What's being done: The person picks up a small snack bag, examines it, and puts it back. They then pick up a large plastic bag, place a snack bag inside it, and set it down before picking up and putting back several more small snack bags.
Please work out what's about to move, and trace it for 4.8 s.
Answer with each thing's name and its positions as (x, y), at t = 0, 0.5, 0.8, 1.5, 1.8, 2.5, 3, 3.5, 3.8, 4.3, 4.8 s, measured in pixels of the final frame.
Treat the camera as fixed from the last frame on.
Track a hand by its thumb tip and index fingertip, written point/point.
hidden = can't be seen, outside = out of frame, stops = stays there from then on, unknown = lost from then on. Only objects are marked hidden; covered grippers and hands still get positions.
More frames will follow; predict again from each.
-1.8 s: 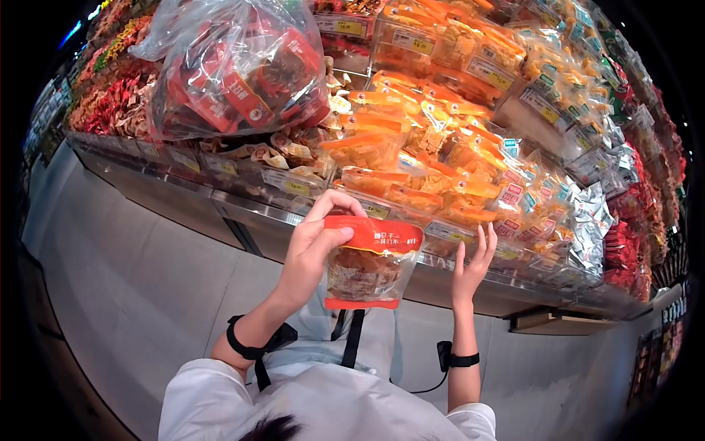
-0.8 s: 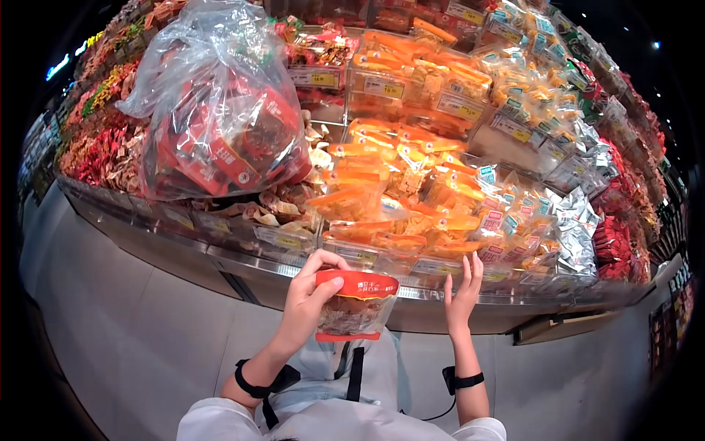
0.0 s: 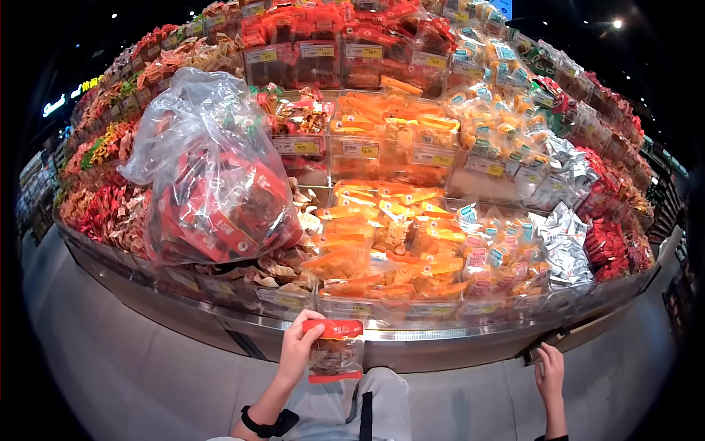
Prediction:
red-edged clear snack bag: (335, 351) (340, 333) (335, 341) (314, 361) (312, 365) (357, 384) (365, 381) (343, 396) (351, 407) (232, 272) (108, 111)
orange snack bag: hidden hidden hidden (439, 130) (433, 127) (420, 291) (368, 321) (362, 353) (380, 367) (420, 286) (409, 299)
left hand: (322, 322)/(326, 327) (329, 305)/(333, 310) (321, 311)/(325, 318) (301, 337)/(304, 343) (298, 341)/(302, 347) (329, 347)/(357, 342) (337, 349)/(354, 330) (346, 365)/(359, 355) (358, 383)/(365, 383) (188, 266)/(204, 254) (95, 119)/(98, 115)
right hand: (539, 363)/(540, 348) (591, 287)/(590, 277) (519, 212)/(520, 207) (434, 129)/(435, 110) (440, 108)/(439, 101) (441, 311)/(443, 310) (407, 353)/(404, 349) (392, 327)/(396, 302) (389, 367)/(389, 357) (444, 263)/(441, 256) (431, 278)/(428, 275)

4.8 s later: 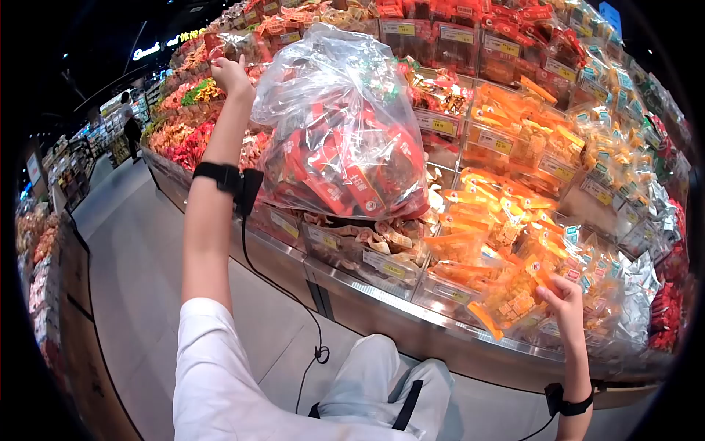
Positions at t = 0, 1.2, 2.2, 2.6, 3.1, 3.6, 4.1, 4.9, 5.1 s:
red-edged clear snack bag: (233, 47) (374, 86) (364, 85) stops
orange snack bag: (513, 299) (495, 311) (526, 208) (541, 192) (531, 197) (533, 183) (522, 196) (508, 217) (512, 218)
left hand: (218, 52)/(220, 50) (363, 100)/(369, 93) (489, 220)/(495, 207) (491, 223)/(485, 214) (497, 217)/(498, 199) (494, 216)/(498, 195) (492, 214)/(497, 193) (499, 213)/(506, 194) (494, 218)/(503, 201)
right hand: (539, 284)/(536, 281) (520, 296)/(519, 293) (548, 205)/(547, 198) (563, 194)/(563, 187) (550, 189)/(549, 185) (549, 180)/(549, 175) (541, 187)/(539, 182) (518, 215)/(516, 209) (526, 217)/(529, 201)

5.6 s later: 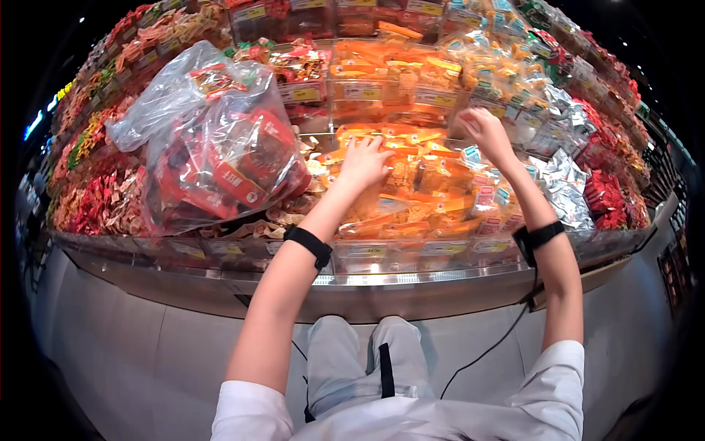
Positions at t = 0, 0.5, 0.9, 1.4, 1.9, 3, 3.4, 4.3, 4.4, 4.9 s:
orange snack bag: hidden hidden hidden hidden (404, 63) (403, 98) (410, 135) (399, 153) (407, 135) (350, 93)
left hand: (384, 164)/(391, 150) (383, 165)/(391, 150) (383, 164)/(391, 150) (383, 163)/(390, 149) (383, 164)/(390, 150) (390, 116)/(387, 111) (381, 153)/(381, 136) (374, 150)/(370, 136) (382, 141)/(372, 122) (351, 95)/(353, 90)
right hand: (463, 120)/(464, 115) (548, 376)/(549, 372) unknown

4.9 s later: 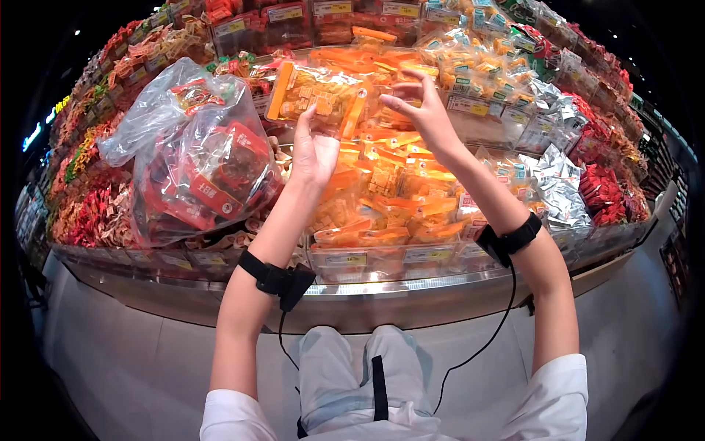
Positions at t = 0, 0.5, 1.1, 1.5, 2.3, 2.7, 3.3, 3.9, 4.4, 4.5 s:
orange snack bag: (316, 99) (379, 107) (378, 155) (383, 157) hidden hidden hidden hidden hidden hidden
orange snack bag: hidden hidden hidden hidden (415, 76) (405, 74) (395, 72) (376, 121) (381, 140) (385, 154)
left hand: (316, 101)/(319, 96) (343, 150)/(340, 148) (374, 177)/(376, 177) (390, 190)/(385, 194) (378, 185)/(386, 184) (377, 187)/(386, 181) (382, 189)/(381, 182) (394, 148)/(395, 148) (386, 170)/(383, 160) (384, 167)/(376, 157)
right hand: (384, 92)/(404, 67) (397, 103)/(410, 115) (387, 164)/(386, 160) (389, 161)/(389, 153) (418, 77)/(414, 62) (412, 73)/(408, 63) (426, 72)/(429, 80) (407, 141)/(406, 141) (395, 127)/(399, 126) (397, 141)/(398, 139)

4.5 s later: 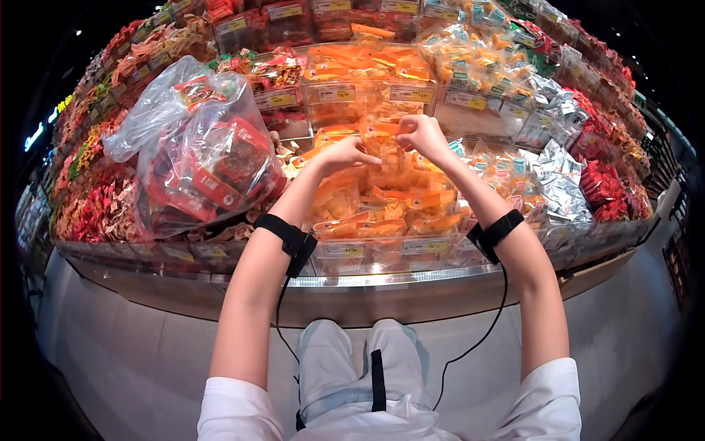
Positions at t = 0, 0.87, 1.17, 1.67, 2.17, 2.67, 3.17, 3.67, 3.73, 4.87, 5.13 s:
orange snack bag: hidden hidden hidden hidden hidden (375, 44) (417, 108) (389, 159) (386, 165) (381, 175) (381, 175)
orange snack bag: hidden hidden hidden hidden hidden hidden hidden hidden hidden (408, 35) (441, 44)
left hand: (381, 160)/(375, 151) (389, 183)/(385, 181) (387, 182)/(387, 180) (383, 181)/(387, 178) (383, 176)/(389, 162) (369, 181)/(379, 162) (370, 185)/(376, 169) (372, 175)/(369, 170) (373, 171)/(369, 166) (383, 195)/(378, 186) (385, 192)/(377, 180)
right hand: (394, 134)/(396, 132) (393, 121)/(394, 119) (400, 133)/(403, 133) (418, 169)/(416, 156) (415, 91)/(413, 84) (386, 31)/(387, 29) (436, 87)/(438, 93) (403, 152)/(392, 142) (400, 160)/(390, 149) (419, 18)/(422, 21) (457, 30)/(456, 30)

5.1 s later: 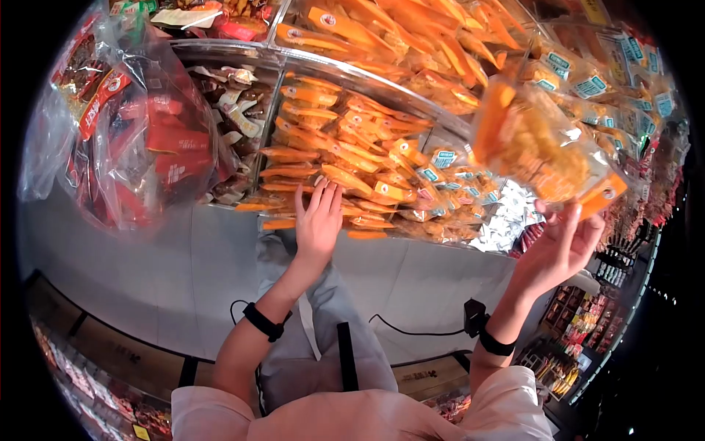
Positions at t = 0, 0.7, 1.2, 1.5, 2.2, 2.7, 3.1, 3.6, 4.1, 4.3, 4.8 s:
orange snack bag: (545, 151) (352, 206) (340, 198) (340, 198) (340, 198) (340, 198) (340, 198) (340, 198) hidden hidden hidden
orange snack bag: hidden hidden hidden hidden (449, 158) (353, 267) (327, 285) (324, 245) (304, 220) (327, 224) (336, 233)
left hand: (337, 207)/(337, 186) (324, 199)/(316, 170) (329, 210)/(314, 182) (329, 222)/(316, 193) (346, 238)/(336, 204) (320, 263)/(327, 266) (325, 276)/(315, 276) (255, 235)/(247, 226) (255, 213)/(255, 210) (253, 203)/(253, 199) (257, 215)/(251, 208)
right hand: (565, 206)/(567, 201) (384, 222)/(382, 214) (353, 205)/(358, 196) (439, 142)/(447, 126) (508, 147)/(507, 135) (379, 278)/(375, 277) (376, 279)/(369, 259) (348, 254)/(335, 223) (327, 224)/(315, 199) (346, 225)/(346, 205) (351, 236)/(339, 211)

